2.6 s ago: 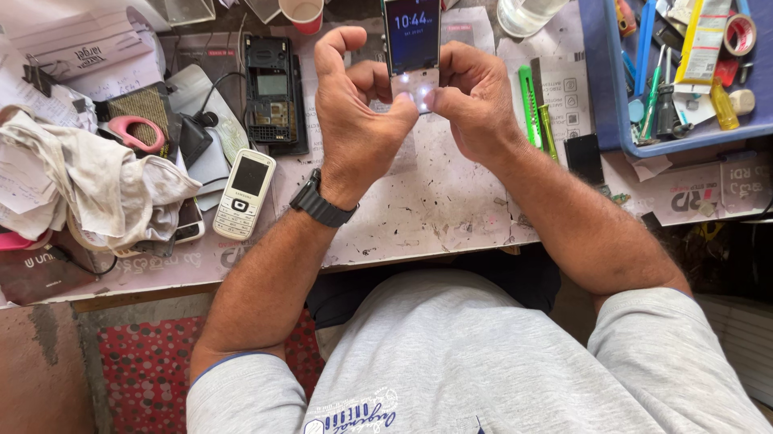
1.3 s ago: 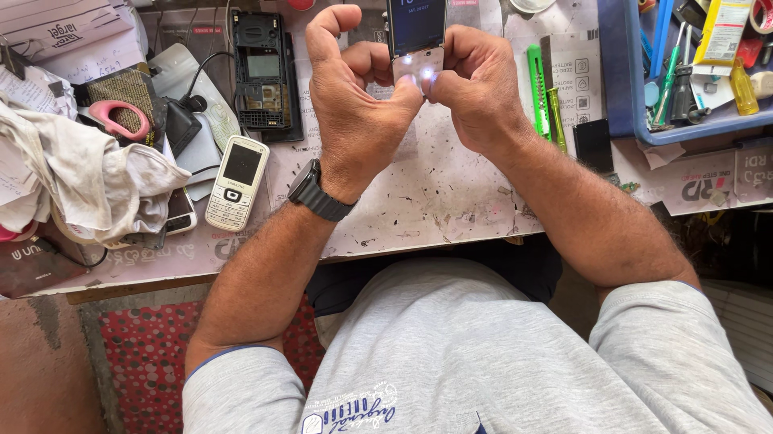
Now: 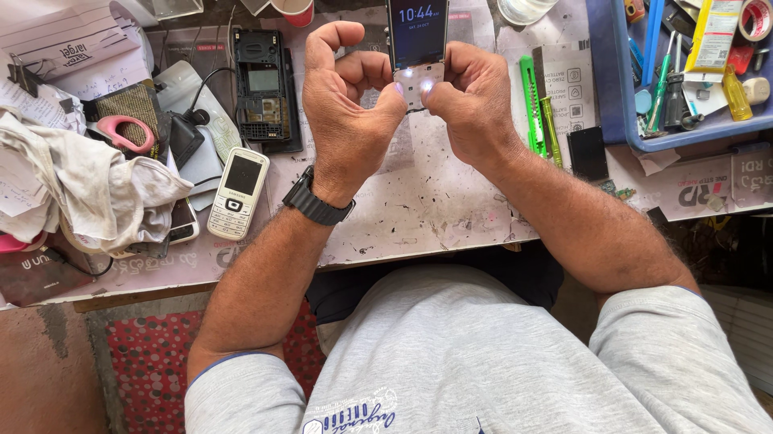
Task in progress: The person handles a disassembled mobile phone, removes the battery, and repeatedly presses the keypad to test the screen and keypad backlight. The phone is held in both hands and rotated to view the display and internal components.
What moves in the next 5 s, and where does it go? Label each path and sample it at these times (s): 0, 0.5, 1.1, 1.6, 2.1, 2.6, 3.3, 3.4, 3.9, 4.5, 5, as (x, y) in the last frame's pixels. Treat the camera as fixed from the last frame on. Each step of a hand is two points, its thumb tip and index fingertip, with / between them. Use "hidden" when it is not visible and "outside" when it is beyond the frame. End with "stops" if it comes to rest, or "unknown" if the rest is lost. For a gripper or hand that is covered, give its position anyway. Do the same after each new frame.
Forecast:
left hand: (397, 85)/(359, 30) (398, 82)/(362, 30) (400, 81)/(361, 28) (399, 78)/(360, 34) (402, 79)/(362, 31) (399, 86)/(367, 30) (407, 93)/(380, 34) (407, 93)/(377, 34) (401, 88)/(359, 28) stops

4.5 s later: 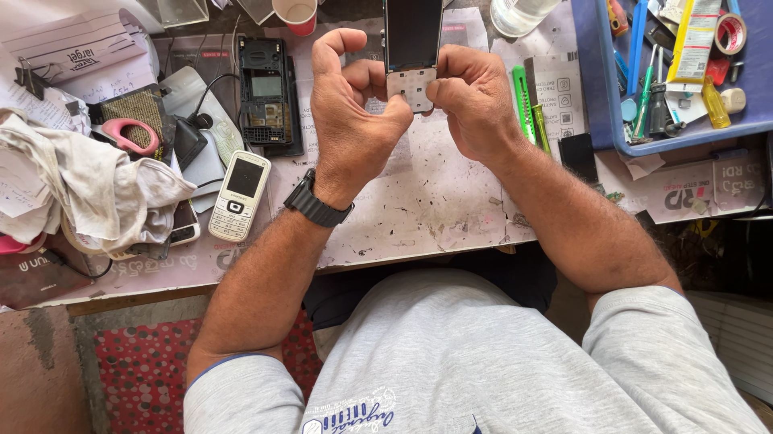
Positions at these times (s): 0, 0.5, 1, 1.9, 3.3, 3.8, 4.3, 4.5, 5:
phone circuit board with screen: (412, 48) (413, 49) (413, 48) (412, 44) (379, 104) (389, 119) (388, 118) (388, 119) (402, 99)
black phone battery with QR label: hidden hidden hidden hidden (579, 171) (555, 205) (565, 182) (571, 181) (590, 171)
left hand: (400, 96)/(362, 38) (400, 96)/(362, 38) (400, 95)/(362, 36) (415, 88)/(388, 42) (366, 85)/(383, 66) (376, 101)/(397, 95) (375, 101)/(393, 90) (374, 102)/(393, 91) (376, 102)/(414, 79)
right hand: (435, 92)/(420, 83) (432, 96)/(420, 83) (433, 95)/(421, 84) (431, 72)/(410, 54) (597, 156)/(611, 145) (562, 191)/(567, 172) (570, 176)/(582, 176) (553, 198)/(574, 186) (549, 191)/(568, 184)

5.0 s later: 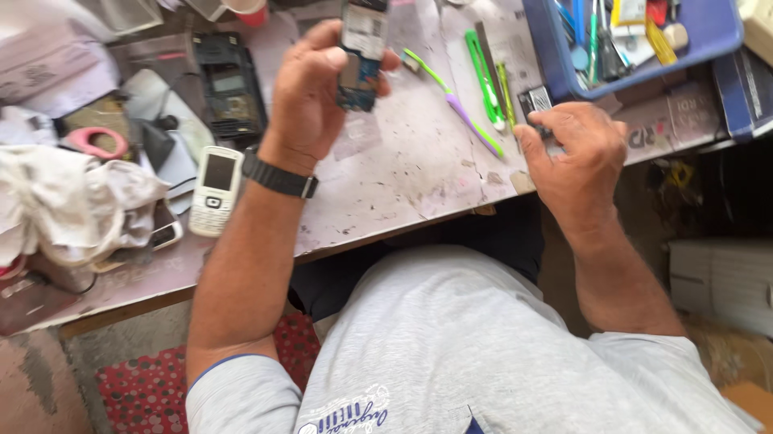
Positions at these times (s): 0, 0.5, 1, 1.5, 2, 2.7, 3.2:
phone circuit board with screen: (361, 51) (387, 39) (419, 40) (426, 50) (421, 64) (413, 76) (385, 69)
black phone housing frame: (230, 84) (230, 84) (230, 84) (254, 69) (297, 71) (367, 74) (344, 67)
left hand: (337, 56)/(369, 31) (382, 69)/(384, 34) (390, 57)/(363, 34) (264, 76)/(222, 70) (229, 51)/(215, 63) (358, 86)/(354, 66) (363, 67)/(354, 49)
right hand: (515, 129)/(531, 119) (415, 65)/(410, 42) (421, 42)/(416, 25) (428, 50)/(423, 37) (424, 63)/(416, 49) (419, 63)/(398, 53) (381, 106)/(392, 57)

